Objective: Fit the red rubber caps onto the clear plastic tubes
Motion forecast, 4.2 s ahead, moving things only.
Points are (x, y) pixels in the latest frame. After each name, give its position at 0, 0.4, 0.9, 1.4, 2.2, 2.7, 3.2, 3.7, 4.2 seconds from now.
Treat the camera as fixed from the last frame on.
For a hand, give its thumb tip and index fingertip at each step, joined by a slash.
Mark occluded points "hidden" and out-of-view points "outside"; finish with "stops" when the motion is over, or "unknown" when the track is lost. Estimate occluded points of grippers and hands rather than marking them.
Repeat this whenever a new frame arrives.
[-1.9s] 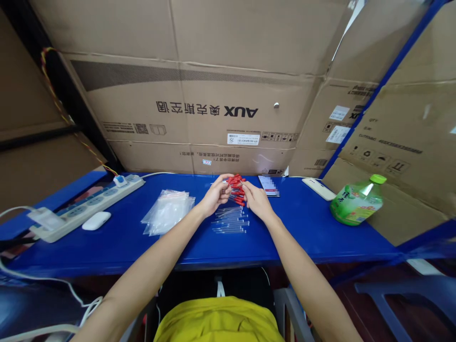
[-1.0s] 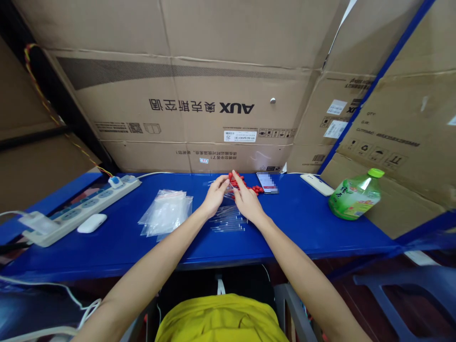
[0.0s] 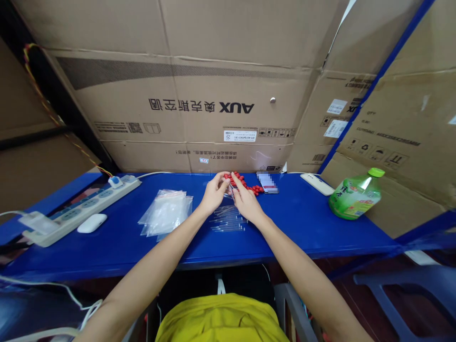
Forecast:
left hand: (231, 179)/(231, 175) (232, 181)/(234, 177) (235, 182)/(236, 177) (233, 182)/(238, 178) (230, 183)/(236, 176) (230, 183)/(236, 178) (231, 183)/(237, 178) (231, 181)/(234, 187) (231, 180)/(235, 184)

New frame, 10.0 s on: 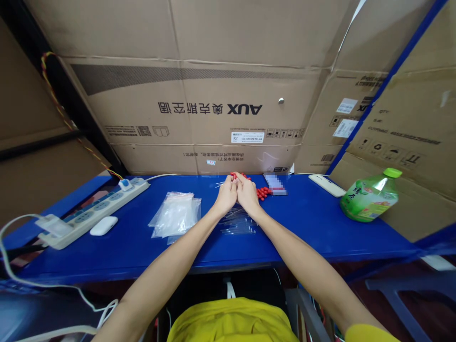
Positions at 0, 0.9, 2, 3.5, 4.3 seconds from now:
bunch of clear tubes with red rubber caps: (238, 181) (241, 190) stops
right hand: (238, 181)/(232, 174) (245, 182)/(239, 183) (235, 185)/(235, 181) (243, 179)/(243, 177) (260, 187)/(261, 187)

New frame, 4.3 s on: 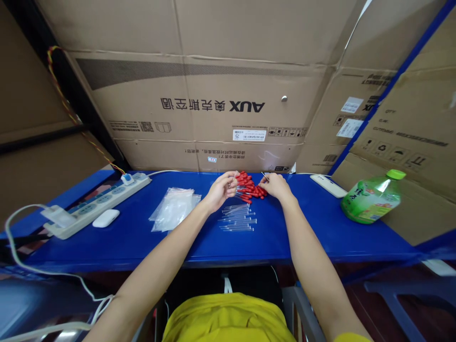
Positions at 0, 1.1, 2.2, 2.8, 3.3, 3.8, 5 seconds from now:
green and black screwdriver: (266, 179) hidden (301, 196) stops
left hand: (236, 179)/(238, 176) (231, 191)/(234, 189) (232, 186)/(233, 187) (231, 187)/(232, 191) (231, 186)/(234, 190) (233, 185)/(234, 185) (236, 185)/(236, 187)
right hand: (260, 186)/(261, 185) (292, 181)/(291, 180) (235, 186)/(236, 184) (233, 187)/(234, 185) (234, 187)/(235, 186) (236, 184)/(238, 183) (241, 184)/(237, 183)

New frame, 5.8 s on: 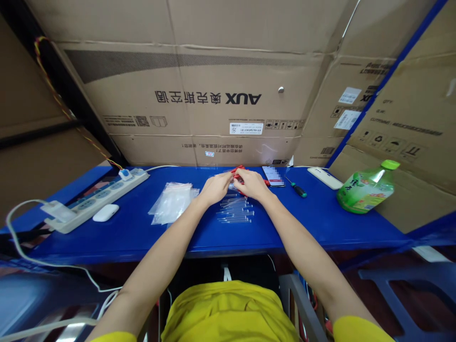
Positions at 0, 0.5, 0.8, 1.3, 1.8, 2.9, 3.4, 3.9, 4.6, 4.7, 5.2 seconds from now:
left hand: (232, 179)/(234, 181) (231, 180)/(234, 183) (232, 180)/(234, 183) (233, 178)/(235, 183) (232, 178)/(233, 180) (233, 177)/(234, 180) (233, 178)/(235, 178) (233, 178)/(237, 179) (232, 177)/(234, 181) (231, 178)/(232, 182) (236, 170)/(235, 180)
right hand: (235, 180)/(235, 179) (234, 181)/(233, 180) (234, 180)/(234, 180) (234, 180)/(233, 180) (235, 178)/(234, 175) (235, 177)/(234, 178) (236, 178)/(235, 176) (238, 178)/(236, 180) (237, 176)/(234, 178) (236, 176)/(235, 179) (244, 164)/(245, 175)

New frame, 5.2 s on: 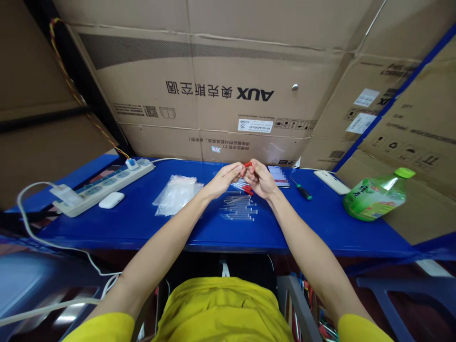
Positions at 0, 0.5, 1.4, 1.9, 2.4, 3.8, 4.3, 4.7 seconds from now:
left hand: (243, 166)/(240, 177) (230, 160)/(225, 153) (238, 177)/(242, 182) (238, 176)/(240, 182) (239, 176)/(241, 181) (243, 171)/(241, 181) (242, 176)/(246, 176) (240, 175)/(248, 175)
right hand: (252, 162)/(252, 172) (242, 167)/(241, 169) (247, 162)/(251, 178) (242, 166)/(245, 180) (243, 164)/(243, 178) (257, 158)/(255, 174) (248, 161)/(249, 178) (242, 165)/(243, 180)

